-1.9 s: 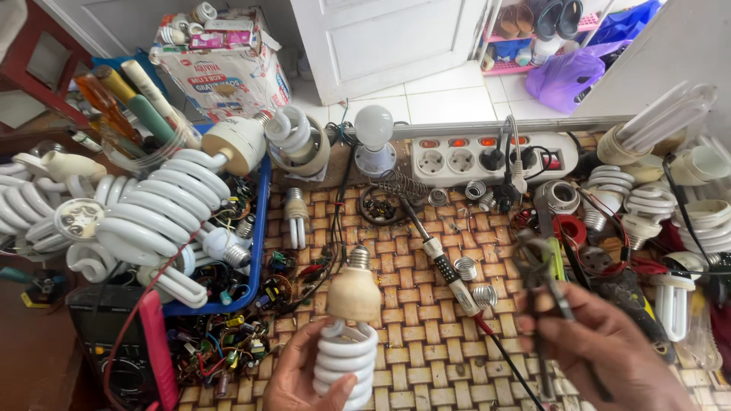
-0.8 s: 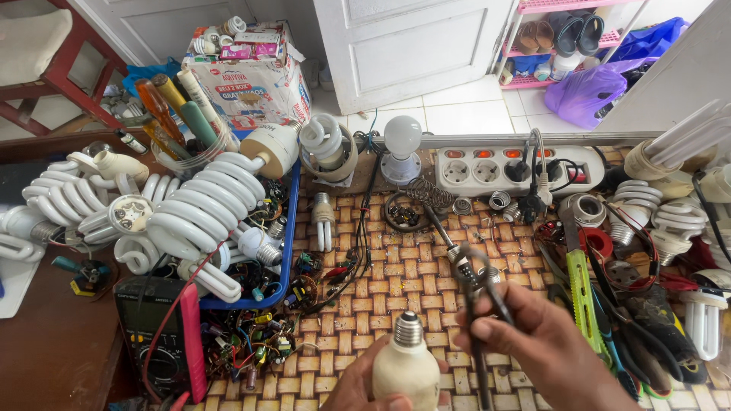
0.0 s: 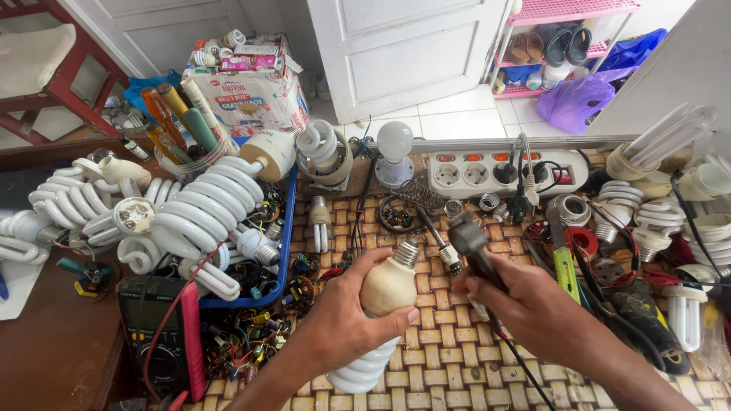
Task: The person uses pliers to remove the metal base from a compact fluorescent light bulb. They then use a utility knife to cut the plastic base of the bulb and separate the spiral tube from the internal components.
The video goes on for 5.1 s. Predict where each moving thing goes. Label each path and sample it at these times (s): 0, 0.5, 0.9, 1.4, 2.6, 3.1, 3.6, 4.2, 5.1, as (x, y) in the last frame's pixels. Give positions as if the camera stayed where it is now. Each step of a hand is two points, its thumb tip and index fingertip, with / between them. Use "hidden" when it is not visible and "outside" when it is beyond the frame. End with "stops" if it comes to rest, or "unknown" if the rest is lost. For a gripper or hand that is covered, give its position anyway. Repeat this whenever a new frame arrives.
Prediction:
spiral CFL bulb with yellowed base: (378, 315) (382, 271) (362, 275) (371, 273) (355, 256) (381, 257) (364, 252) (352, 310) (349, 297)
long dark metal pincers: (480, 260) (425, 229) (411, 222) (412, 228) (371, 234) (401, 228) (404, 217) (395, 242) (400, 282)
left hand: (415, 318)/(393, 259) (406, 286)/(387, 219) (401, 281)/(389, 221) (413, 281)/(396, 228) (384, 267)/(356, 210) (418, 280)/(395, 222) (404, 266)/(393, 214) (372, 293)/(400, 265) (390, 285)/(394, 262)
right hand: (468, 284)/(455, 291) (436, 253)/(427, 212) (430, 250)/(413, 207) (439, 253)/(415, 206) (402, 240)/(399, 213) (431, 239)/(423, 202) (419, 228)/(417, 198) (412, 252)/(398, 218) (406, 309)/(399, 281)

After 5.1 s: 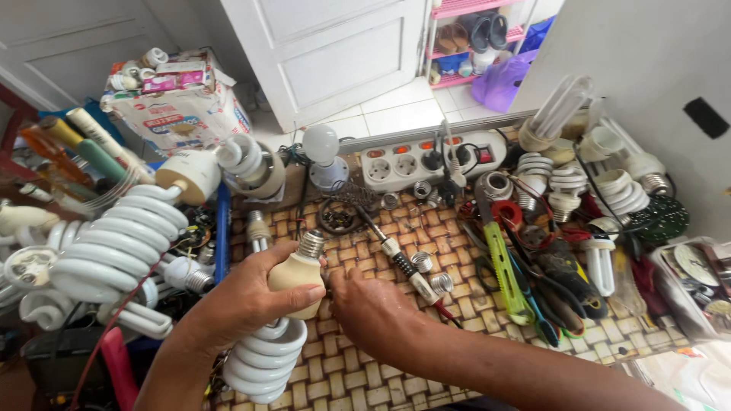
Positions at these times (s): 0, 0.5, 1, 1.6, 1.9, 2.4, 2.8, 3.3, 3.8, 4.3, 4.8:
spiral CFL bulb with yellowed base: (281, 311) (329, 297) (355, 299) (351, 298) (344, 295) (378, 293) (389, 283) (392, 286) (379, 292) (372, 305) (364, 308)
long dark metal pincers: (328, 285) (404, 304) stops
small black-handled cutting pliers: hidden hidden hidden hidden hidden hidden (542, 258) (508, 241) (453, 236) (410, 233) (407, 237)
left hand: (319, 290)/(325, 266) (372, 295)/(366, 268) (385, 292)/(390, 273) (391, 284)/(401, 269) (382, 281)/(398, 235) (408, 240)/(417, 254) (401, 220)/(415, 244) (403, 225)/(412, 241) (378, 226)/(395, 243) (388, 251)/(408, 235) (409, 281)/(410, 251)
right hand: (351, 310)/(342, 283) (356, 254)/(355, 234) (391, 253)/(376, 241) (385, 261)/(367, 247) (381, 252)/(361, 244) (518, 253)/(518, 252) (518, 285)/(520, 252) (519, 245)/(509, 223) (458, 238)/(449, 242) (386, 257)/(384, 237) (379, 267)/(378, 243)

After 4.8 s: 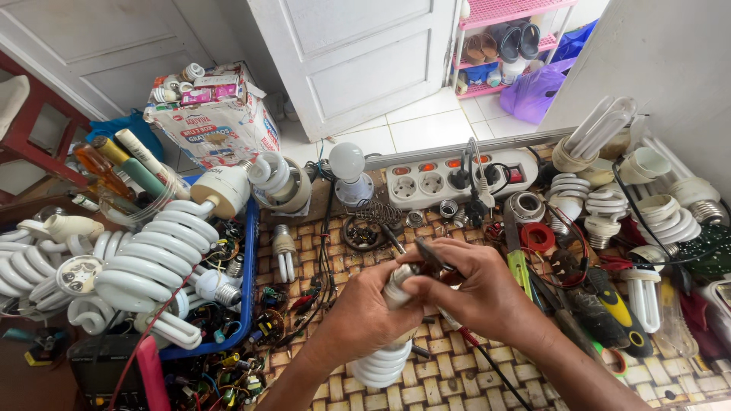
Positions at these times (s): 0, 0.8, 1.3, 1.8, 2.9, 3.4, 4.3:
spiral CFL bulb with yellowed base: (388, 331) (319, 322) (306, 324) (314, 325) (350, 321) (357, 323) (357, 323)
long dark metal pincers: (420, 351) (420, 351) (420, 351) (338, 288) hidden hidden hidden
small black-handled cutting pliers: (434, 260) (392, 310) (362, 291) (344, 258) (378, 288) (383, 277) (392, 275)
left hand: (436, 307)/(436, 274) (280, 250)/(319, 273) (254, 264)/(293, 273) (281, 266)/(294, 274) (333, 259)/(344, 255) (341, 257)/(338, 257) (337, 244)/(334, 258)
right hand: (405, 291)/(404, 266) (395, 332)/(400, 310) (394, 302)/(395, 302) (351, 293)/(351, 282) (377, 310)/(407, 307) (381, 308)/(405, 289) (387, 297)/(423, 295)

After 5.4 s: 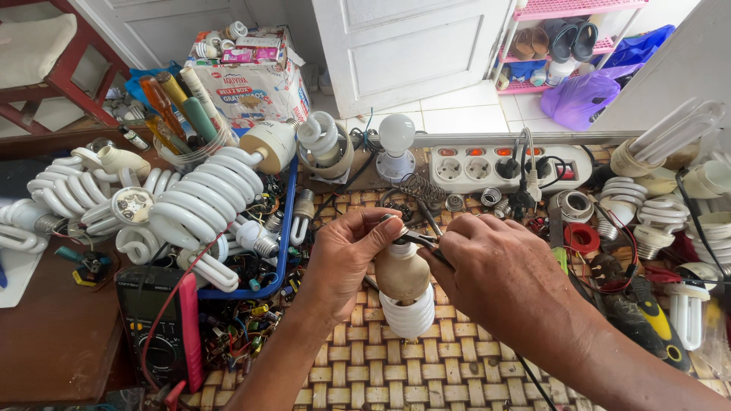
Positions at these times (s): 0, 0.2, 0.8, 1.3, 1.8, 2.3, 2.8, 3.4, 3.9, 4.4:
spiral CFL bulb with yellowed base: (404, 288) (404, 287) (392, 291) (388, 283) (378, 280) (371, 281) (370, 285) (373, 290) stops
small black-handled cutting pliers: (432, 245) (431, 245) (432, 247) (428, 232) (421, 233) (411, 238) (405, 240) (410, 243) stops
left hand: (398, 227)/(399, 217) (399, 229)/(395, 217) (396, 231)/(410, 207) (386, 215)/(407, 196) (382, 218)/(396, 196) (384, 227)/(382, 211) (383, 228)/(387, 200) (381, 227)/(376, 214) (382, 231)/(370, 219) (384, 233)/(383, 203)
right hand: (420, 255)/(457, 266) (422, 258)/(459, 272) (420, 257)/(447, 262) (421, 247)/(446, 252) (411, 244)/(438, 251) (405, 251)/(427, 254) (401, 255)/(425, 256) (406, 255)/(432, 254) (409, 254)/(436, 258) (412, 251)/(434, 251)

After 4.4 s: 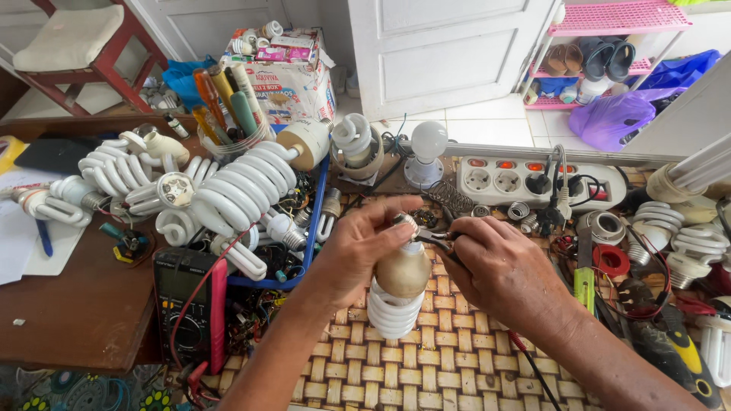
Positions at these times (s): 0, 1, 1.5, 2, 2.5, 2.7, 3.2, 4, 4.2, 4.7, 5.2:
spiral CFL bulb with yellowed base: (400, 285) (399, 288) (405, 282) (405, 281) (414, 275) (430, 278) (501, 293) (489, 303) (487, 305) (446, 295) (438, 293)
small black-handled cutting pliers: (442, 241) (449, 253) (451, 263) (446, 253) (460, 292) (455, 300) hidden hidden hidden hidden hidden
knife with brown handle: hidden hidden hidden hidden (634, 365) (634, 365) (615, 303) (656, 331) (603, 326) (530, 330) (521, 333)
left hand: (413, 230)/(412, 202) (419, 255)/(427, 226) (443, 281)/(407, 257) (420, 250)/(426, 232) (438, 251)/(432, 236) (457, 265)/(448, 246) (557, 309)/(540, 280) (560, 324)/(540, 300) (560, 329)/(551, 303) (528, 340)/(538, 305) (524, 342)/(528, 315)
right hand: (439, 251)/(460, 254) (450, 263)/(470, 266) (452, 277)/(473, 274) (444, 270)/(456, 263) (458, 312)/(470, 313) (439, 315)/(455, 322) (612, 311)/(621, 297) (667, 367)/(677, 344) (625, 351)/(610, 322) (548, 348)/(538, 292) (538, 355)/(534, 304)

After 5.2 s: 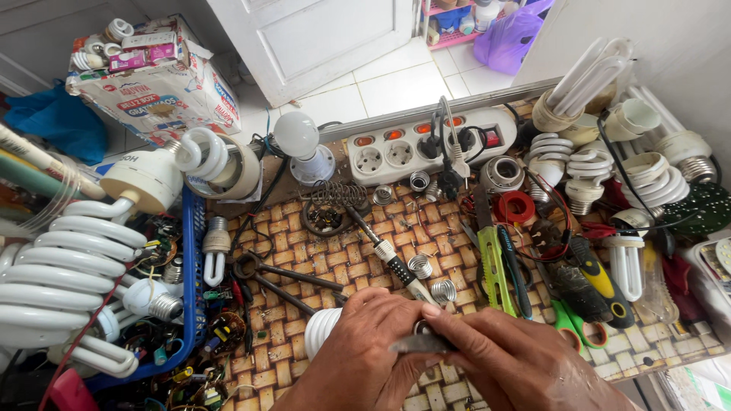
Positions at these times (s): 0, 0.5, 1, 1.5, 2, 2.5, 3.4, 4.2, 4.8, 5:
spiral CFL bulb with yellowed base: (333, 331) (306, 346) (303, 348) (291, 345) (294, 346) (292, 348) hidden (336, 309) (346, 334) (354, 316)
knife with brown handle: (432, 344) (402, 375) (394, 374) (389, 390) (387, 409) (381, 406) (346, 302) (428, 214) (394, 285) (360, 296)
left hand: (436, 355)/(434, 322) (408, 369)/(404, 333) (404, 357)/(392, 336) (401, 404)/(379, 351) (374, 351)/(370, 372) (372, 353)/(370, 374) (373, 306)/(363, 304) (380, 297)/(356, 297) (392, 324)/(366, 307) (384, 324)/(360, 316)
right hand: (453, 364)/(434, 312) (444, 366)/(402, 337) (434, 382)/(396, 339) (421, 377)/(385, 334) (425, 375)/(386, 351) (416, 381)/(390, 350) (390, 331)/(356, 292) (446, 232)/(446, 207) (384, 321)/(382, 279) (352, 337)/(369, 285)

